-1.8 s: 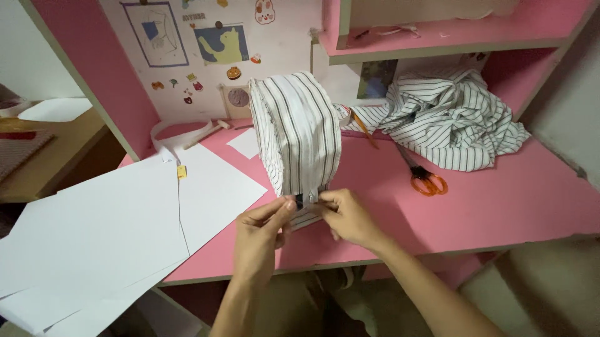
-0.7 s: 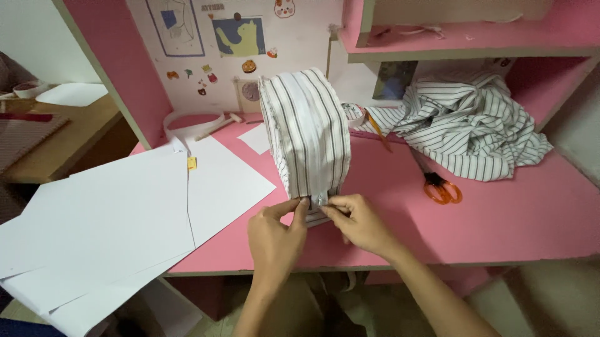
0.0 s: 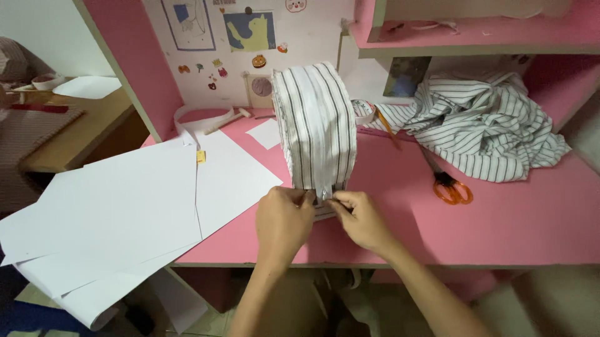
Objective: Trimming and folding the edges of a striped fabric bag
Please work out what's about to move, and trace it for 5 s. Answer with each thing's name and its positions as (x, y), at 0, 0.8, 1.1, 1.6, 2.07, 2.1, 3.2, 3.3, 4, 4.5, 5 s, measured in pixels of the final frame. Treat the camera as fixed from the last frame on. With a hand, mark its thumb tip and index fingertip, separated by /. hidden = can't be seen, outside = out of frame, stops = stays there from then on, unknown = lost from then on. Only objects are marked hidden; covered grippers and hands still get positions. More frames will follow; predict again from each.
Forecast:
striped fabric bag: (317, 134) (320, 137) (322, 136) (321, 133) (325, 136) (325, 136) (327, 131) (328, 134) (330, 132) (323, 131) (315, 127)
left hand: (307, 200)/(310, 208) (300, 202)/(306, 217) (306, 201)/(307, 219) (308, 199)/(309, 197) (306, 201)/(308, 214) (307, 201)/(308, 215) (309, 192)/(310, 187) (310, 195)/(313, 192) (310, 199)/(313, 194) (313, 207)/(315, 202) (308, 201)/(308, 199)
right hand: (330, 202)/(336, 218) (330, 208)/(331, 224) (334, 206)/(330, 218) (333, 206)/(324, 211) (332, 208)/(324, 217) (331, 209)/(323, 218) (333, 203)/(329, 208) (334, 202)/(329, 213) (332, 201)/(329, 206) (325, 205)/(325, 203) (335, 215)/(335, 223)

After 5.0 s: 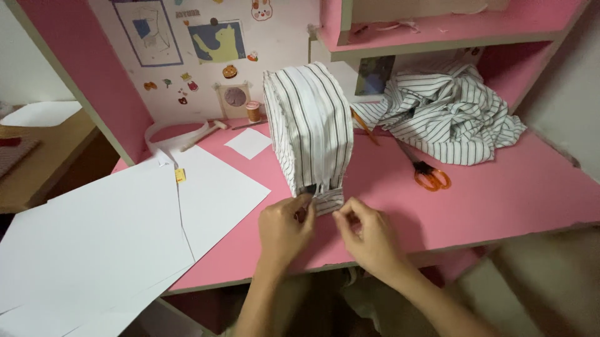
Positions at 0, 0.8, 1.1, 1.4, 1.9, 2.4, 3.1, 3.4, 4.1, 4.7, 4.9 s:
left hand: (311, 207)/(311, 205) (307, 204)/(309, 204) (309, 208)/(313, 190) (311, 199)/(307, 197) (314, 203)/(314, 200) (320, 204)/(319, 203) (323, 207)/(319, 205) (321, 205)/(320, 204) (323, 209)/(323, 210) stops
right hand: (337, 217)/(339, 225) (349, 186)/(345, 190) (370, 184)/(375, 152) (368, 185)/(368, 172) (353, 197)/(347, 188) (336, 209)/(331, 207) (337, 209)/(333, 208) (336, 206)/(332, 206) (335, 203)/(331, 202) (345, 207)/(353, 192) (339, 205)/(342, 203)

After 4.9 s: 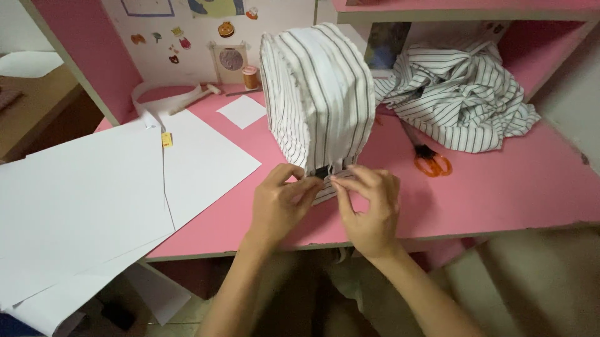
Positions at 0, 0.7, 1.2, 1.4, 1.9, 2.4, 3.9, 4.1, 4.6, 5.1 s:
striped fabric bag: (318, 106) (321, 113) (316, 110) (315, 113) (317, 110) (318, 113) (307, 115) (306, 113) (309, 113) (310, 109)
left hand: (316, 185)/(316, 183) (311, 189)/(315, 192) (310, 192)/(313, 192) (312, 192)/(313, 190) (312, 191)/(313, 185) (312, 195)/(315, 192) (312, 196)/(314, 197) (308, 193)/(315, 190) (308, 194)/(310, 191) (307, 188)/(310, 186)
right hand: (337, 181)/(341, 178) (331, 188)/(330, 195) (328, 187)/(332, 194) (332, 186)/(327, 185) (370, 144)/(362, 150) (349, 176)/(337, 168) (344, 189)/(330, 185) (338, 188)/(325, 185) (322, 182)/(317, 174) (321, 179)/(313, 176)

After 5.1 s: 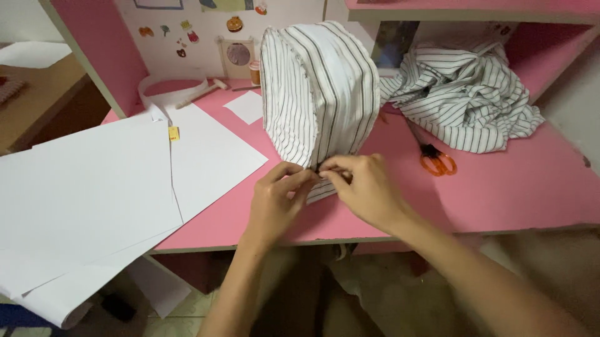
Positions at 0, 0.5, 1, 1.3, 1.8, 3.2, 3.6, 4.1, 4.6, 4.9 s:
striped fabric bag: (319, 103) (318, 105) (315, 106) (310, 105) (320, 104) (320, 121) (320, 122) (319, 121) (313, 116) (288, 114)
left hand: (313, 182)/(317, 180) (316, 184)/(315, 180) (318, 185)/(319, 182) (310, 181)/(312, 175) (310, 182)/(311, 176) (304, 181)/(304, 175) (303, 181)/(305, 177) (305, 185)/(307, 181) (313, 188)/(319, 184) (311, 186)/(318, 180)
right hand: (327, 174)/(319, 171) (339, 194)/(335, 189) (335, 199)/(328, 203) (374, 190)/(366, 193) (362, 159)/(361, 159) (325, 187)/(320, 189) (324, 186)/(319, 189) (323, 183)/(319, 186) (328, 175)/(323, 188) (330, 169)/(326, 179)

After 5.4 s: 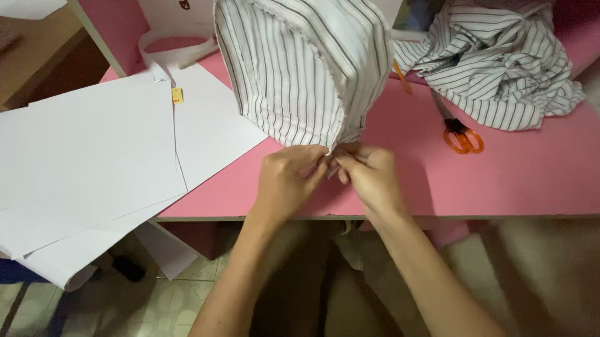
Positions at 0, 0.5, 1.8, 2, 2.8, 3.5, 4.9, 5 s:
left hand: (324, 160)/(328, 153) (314, 145)/(317, 135) (295, 150)/(293, 136) (292, 150)/(290, 136) (296, 155)/(293, 137) (289, 156)/(271, 134) (302, 175)/(311, 188) (303, 174)/(309, 199)
right hand: (339, 152)/(330, 157) (327, 157)/(324, 149) (323, 154)/(323, 154) (320, 163)/(323, 157) (313, 149)/(320, 163) (356, 132)/(348, 131) (326, 159)/(319, 145) (325, 159)/(318, 151)

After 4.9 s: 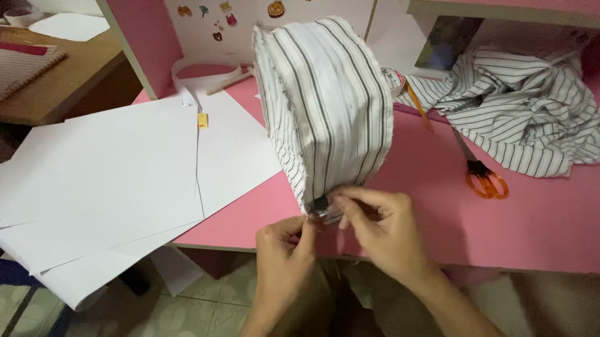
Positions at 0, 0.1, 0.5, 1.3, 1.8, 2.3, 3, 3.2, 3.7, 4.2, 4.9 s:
striped fabric bag: (323, 115) (321, 115) (315, 114) (315, 116) (311, 117) (313, 118) (309, 116) (309, 115) (306, 118) (323, 121) (318, 120)
left hand: (313, 220)/(322, 234) (314, 220)/(319, 245) (316, 220)/(310, 252) (316, 222)/(311, 252) (309, 225)/(304, 245) (305, 234)/(301, 245) (313, 227)/(305, 238) (311, 225)/(298, 239) (307, 219)/(289, 247) (296, 217)/(289, 210) (311, 215)/(314, 216)
right hand: (340, 207)/(334, 191) (339, 208)/(332, 198) (341, 209)/(332, 202) (340, 210)/(334, 203) (339, 214)/(332, 206) (338, 215)/(332, 208) (335, 216)/(326, 212) (336, 215)/(326, 210) (334, 215)/(322, 209) (353, 219)/(338, 206) (350, 211)/(337, 203)

